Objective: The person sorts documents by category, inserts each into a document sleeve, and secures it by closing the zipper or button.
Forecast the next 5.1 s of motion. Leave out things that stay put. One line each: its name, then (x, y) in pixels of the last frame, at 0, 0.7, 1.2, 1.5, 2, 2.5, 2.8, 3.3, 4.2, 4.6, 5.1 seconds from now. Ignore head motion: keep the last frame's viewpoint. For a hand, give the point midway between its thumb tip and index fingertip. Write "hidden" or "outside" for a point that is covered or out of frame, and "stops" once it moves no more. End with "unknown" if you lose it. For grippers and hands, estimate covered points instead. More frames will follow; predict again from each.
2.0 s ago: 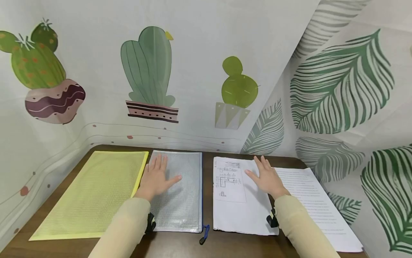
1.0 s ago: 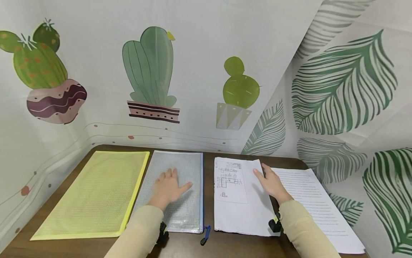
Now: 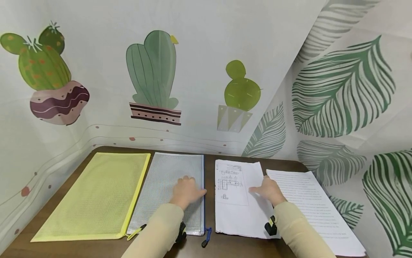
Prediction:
white document with printed diagram: (243, 196) (240, 197) (241, 195) (244, 190) (243, 180) (238, 181) (235, 186) (232, 188) (231, 183) stops
right hand: (260, 185) (265, 190) (266, 185) (269, 181) (269, 177) (264, 178) (262, 179) (258, 179) (256, 174) (255, 174) (253, 176)

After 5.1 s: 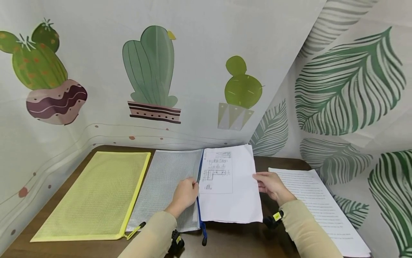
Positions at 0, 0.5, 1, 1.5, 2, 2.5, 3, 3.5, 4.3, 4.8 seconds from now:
white document with printed diagram: (229, 183) (226, 184) (225, 187) (224, 184) (223, 188) (225, 188) (225, 188) (224, 187) (221, 186) (218, 186)
right hand: (255, 175) (253, 178) (251, 179) (250, 177) (249, 185) (249, 186) (250, 185) (250, 185) (247, 183) (244, 183)

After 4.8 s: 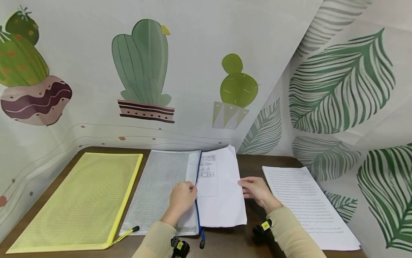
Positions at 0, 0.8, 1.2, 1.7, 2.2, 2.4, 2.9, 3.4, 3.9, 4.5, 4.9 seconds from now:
white document with printed diagram: (213, 186) (212, 185) (211, 185) (207, 186) (204, 186) (203, 186) (201, 186) (200, 186) (198, 184) stops
right hand: (239, 183) (239, 181) (238, 181) (234, 182) (230, 182) (230, 182) (227, 182) stops

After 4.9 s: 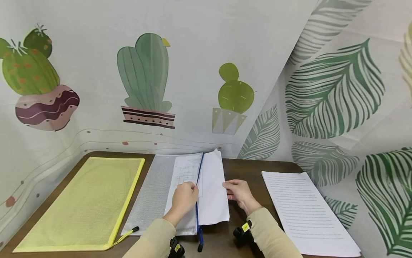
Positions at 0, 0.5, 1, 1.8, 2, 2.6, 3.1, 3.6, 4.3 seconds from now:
clear mesh sleeve with blue zipper: (169, 193) (170, 193) (171, 192) (175, 191) (176, 191) stops
white document with printed diagram: (196, 187) (194, 188) (191, 187) (187, 187) (185, 188) (183, 188) (182, 189) stops
right hand: (223, 185) (220, 185) (218, 184) (214, 184) (212, 184) (210, 184) stops

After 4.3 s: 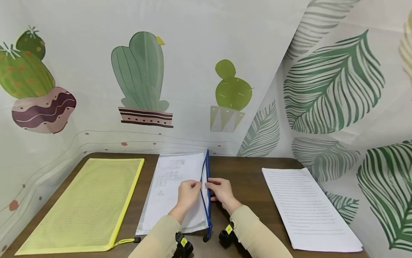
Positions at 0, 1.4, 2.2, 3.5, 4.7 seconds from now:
left hand: (202, 185) (208, 193) (209, 210) stops
right hand: (207, 182) (213, 229) (216, 229) (215, 225) (215, 220)

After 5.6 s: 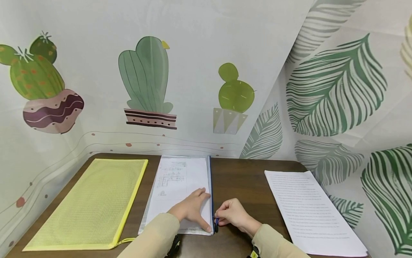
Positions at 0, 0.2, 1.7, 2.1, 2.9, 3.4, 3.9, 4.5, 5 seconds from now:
right hand: (216, 218) (216, 216) (215, 207) (215, 205) (214, 201) (214, 198) (214, 196) (214, 192) (214, 191)

